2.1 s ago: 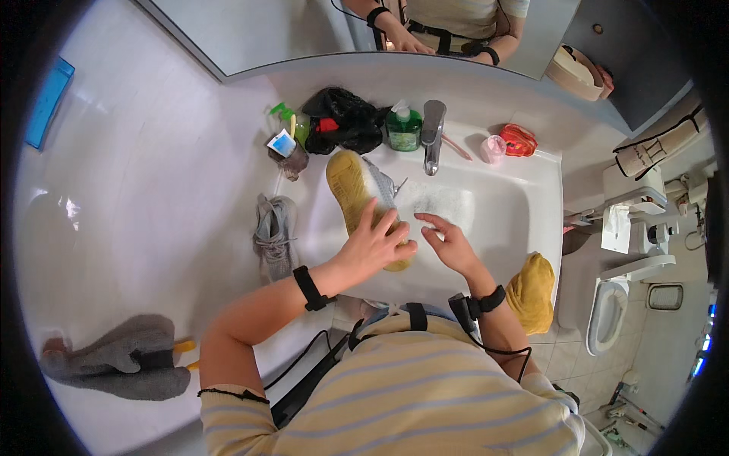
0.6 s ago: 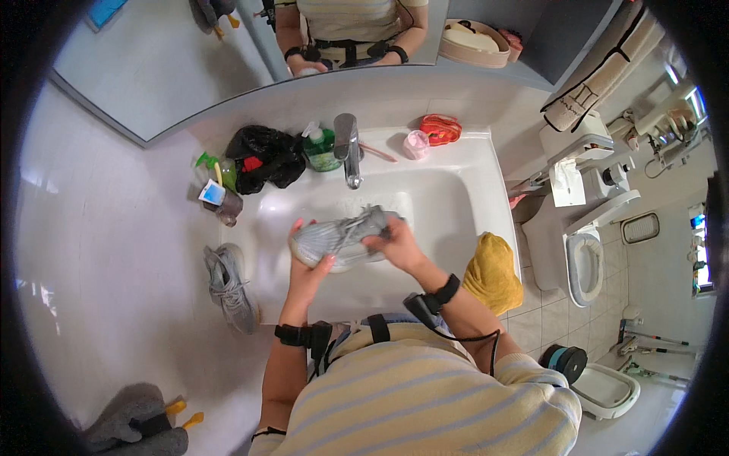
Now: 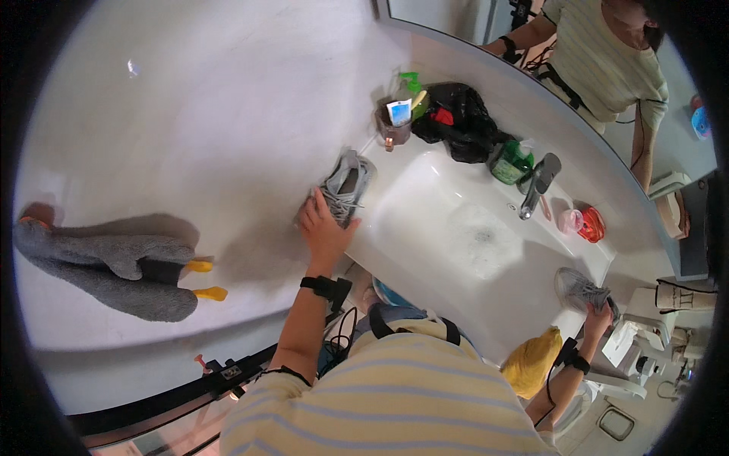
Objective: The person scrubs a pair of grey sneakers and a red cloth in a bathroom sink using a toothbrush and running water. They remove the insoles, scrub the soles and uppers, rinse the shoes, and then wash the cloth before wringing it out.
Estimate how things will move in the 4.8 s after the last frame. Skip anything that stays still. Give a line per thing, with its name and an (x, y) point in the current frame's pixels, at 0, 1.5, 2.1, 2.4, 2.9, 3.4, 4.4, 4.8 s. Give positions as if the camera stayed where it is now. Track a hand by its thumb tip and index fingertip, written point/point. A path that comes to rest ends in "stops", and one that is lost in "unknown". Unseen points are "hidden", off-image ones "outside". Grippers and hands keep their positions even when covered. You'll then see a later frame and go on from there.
grey knit sneaker: (339, 194) (495, 237) (504, 235) (511, 239) (511, 235) (517, 232) (532, 242) (526, 239)
chrome faucet handle: (546, 171) (546, 171) (546, 171) (546, 171) (546, 171) (556, 164) (561, 169) (561, 169)
left hand: (354, 219)/(321, 188) (466, 257)/(471, 212) (494, 246)/(483, 217) (506, 223)/(486, 209) (499, 217)/(494, 216) (500, 216)/(497, 209) (512, 205)/(518, 220) (497, 210)/(513, 224)
right hand: (593, 304)/(603, 295) (534, 222)/(546, 219) (520, 235)/(527, 229) (519, 247)/(536, 234) (544, 207)/(569, 185) (565, 192)/(561, 172) (537, 249)/(565, 234) (539, 240)/(564, 226)

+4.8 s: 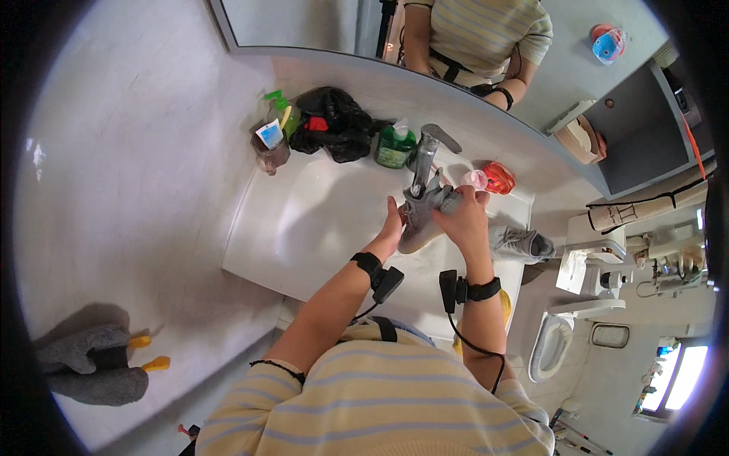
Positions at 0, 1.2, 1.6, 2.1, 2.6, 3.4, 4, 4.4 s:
grey knit sneaker: (427, 217) (413, 219) (369, 220) (364, 210) (386, 223) (434, 234) (422, 220) (419, 219)
left hand: (393, 198)/(415, 205) (363, 222)/(370, 221) (349, 210)/(332, 194) (363, 210)/(327, 176) (357, 208)/(353, 207) (393, 211)/(398, 214) (407, 192)/(403, 198) (410, 190)/(401, 193)
right hand: (440, 213)/(463, 192) (436, 213)/(453, 213) (400, 234)/(392, 228) (387, 221)/(376, 216) (417, 219)/(419, 220) (459, 245)/(470, 238) (438, 222)/(447, 215) (440, 213)/(448, 207)

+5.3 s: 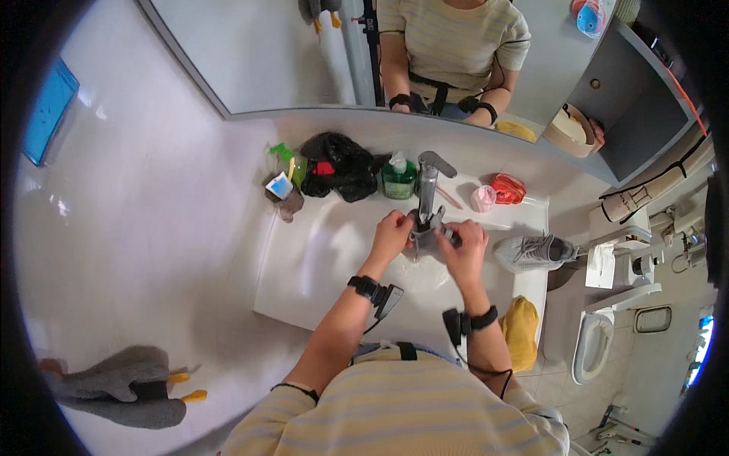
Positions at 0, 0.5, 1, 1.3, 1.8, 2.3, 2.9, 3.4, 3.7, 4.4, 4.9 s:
grey knit sneaker: (427, 238) (433, 240) (431, 239) (437, 240) (426, 237) (395, 243) (394, 247) (414, 242) (428, 240) (435, 231) (426, 225)
left hand: (413, 213)/(409, 221) (431, 270)/(427, 226) (397, 238)/(408, 242) (393, 240)/(405, 242) (385, 230)/(399, 225) (384, 224)/(359, 215) (375, 236)/(360, 223) (393, 254)/(383, 246) (417, 236)/(409, 226) (413, 209)/(415, 217) (443, 239)/(428, 209)
right hand: (440, 233)/(450, 228) (444, 230)/(450, 222) (447, 213)/(455, 208) (461, 213)/(463, 211) (468, 220)/(463, 218) (422, 244)/(409, 244) (438, 243)/(428, 246) (446, 219)/(449, 220) (444, 221)/(449, 219) (456, 210)/(460, 214) (429, 210)/(439, 208)

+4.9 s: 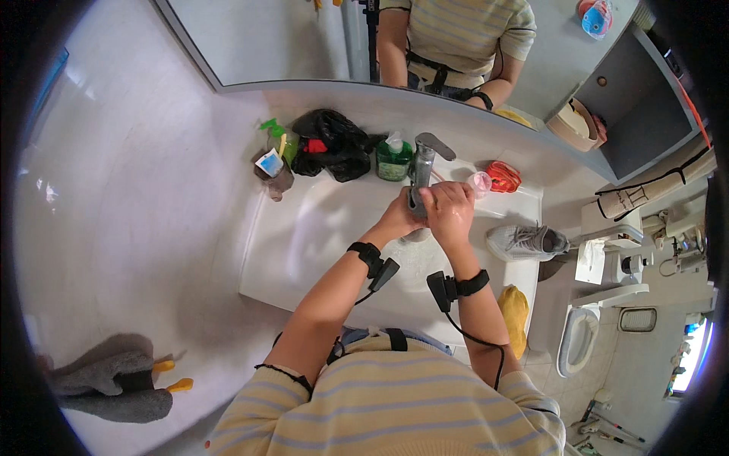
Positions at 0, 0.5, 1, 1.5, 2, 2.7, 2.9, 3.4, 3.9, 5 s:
grey knit sneaker: (418, 209) (431, 207) (429, 207) (418, 223) (399, 240) (388, 246) (392, 247) (397, 236) (413, 225) (428, 216)
left hand: (434, 223)/(420, 193) (432, 200)/(427, 192) (427, 204)/(414, 183) (402, 260)/(387, 238) (390, 266)/(368, 252) (369, 274)/(358, 258) (372, 276)/(358, 251) (375, 271)/(367, 242) (387, 252)/(383, 235) (402, 232)/(414, 233)
right hand: (423, 193)/(433, 191) (418, 229)/(436, 202) (418, 221)/(428, 201) (414, 232)/(404, 224) (436, 236)/(413, 223) (410, 233)/(406, 229) (425, 211)/(413, 223) (426, 199)/(431, 209) (444, 184)/(451, 194) (429, 169)/(439, 175)

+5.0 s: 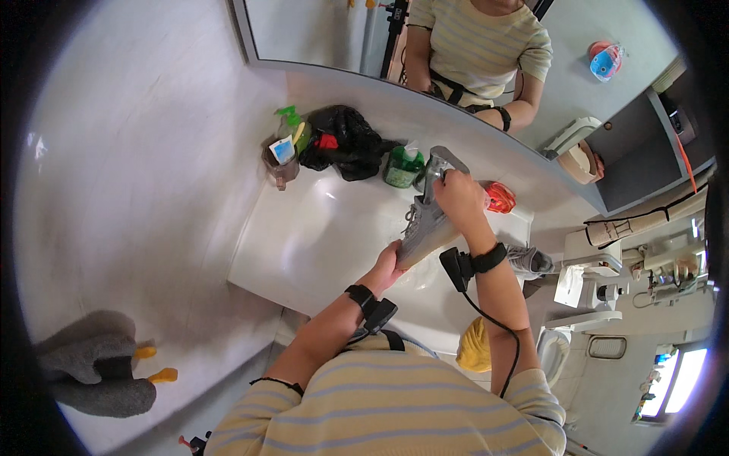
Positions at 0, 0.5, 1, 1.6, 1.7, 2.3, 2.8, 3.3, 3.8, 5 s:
grey knit sneaker: (429, 226) (431, 229) (418, 231) (418, 235) (416, 236) (411, 234) (403, 235) (411, 240) (419, 251) (413, 236)
left hand: (399, 238)/(410, 241) (406, 243)/(413, 254) (378, 232)/(382, 232) (379, 239)/(376, 233) (381, 243)/(375, 230) (381, 242)/(364, 211) (376, 241)/(360, 209) (382, 245)/(382, 225) (387, 251)/(388, 250) (392, 273)/(379, 232)
right hand: (441, 181)/(448, 188) (441, 183)/(449, 186) (454, 198)/(449, 202) (455, 201)/(449, 203) (458, 201)/(450, 204) (468, 217)/(458, 214) (472, 225)/(460, 227) (467, 222)/(455, 225) (440, 206)/(444, 219) (448, 197)/(440, 201)

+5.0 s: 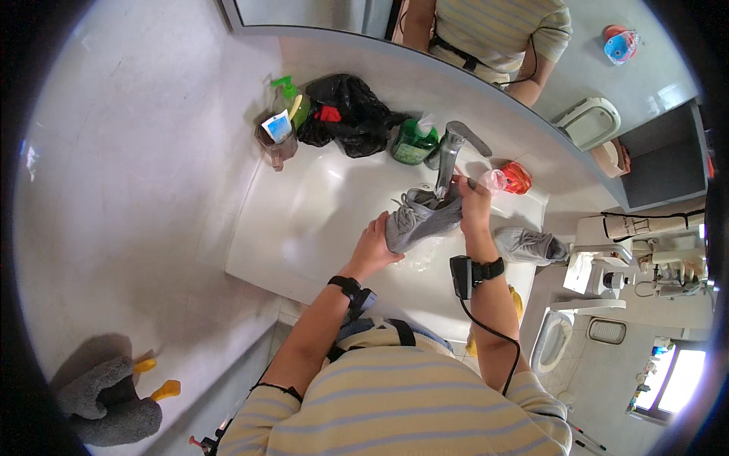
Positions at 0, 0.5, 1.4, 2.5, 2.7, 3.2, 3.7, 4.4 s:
grey knit sneaker: (424, 217) (434, 203) (393, 201) (371, 221) (365, 217) (377, 215) (401, 227) (414, 254)
left hand: (401, 256)/(386, 212) (408, 226)/(397, 184) (353, 208)/(367, 171) (322, 197)/(369, 183) (313, 190)/(366, 181) (334, 182)/(395, 186) (350, 196)/(389, 211) (366, 256)/(386, 225)
right hand: (462, 176)/(453, 179) (487, 181)/(474, 177) (448, 194)/(438, 190) (452, 162)/(454, 154) (443, 202)/(458, 177) (374, 256)/(418, 206) (416, 233)/(460, 201) (457, 270)/(469, 236)

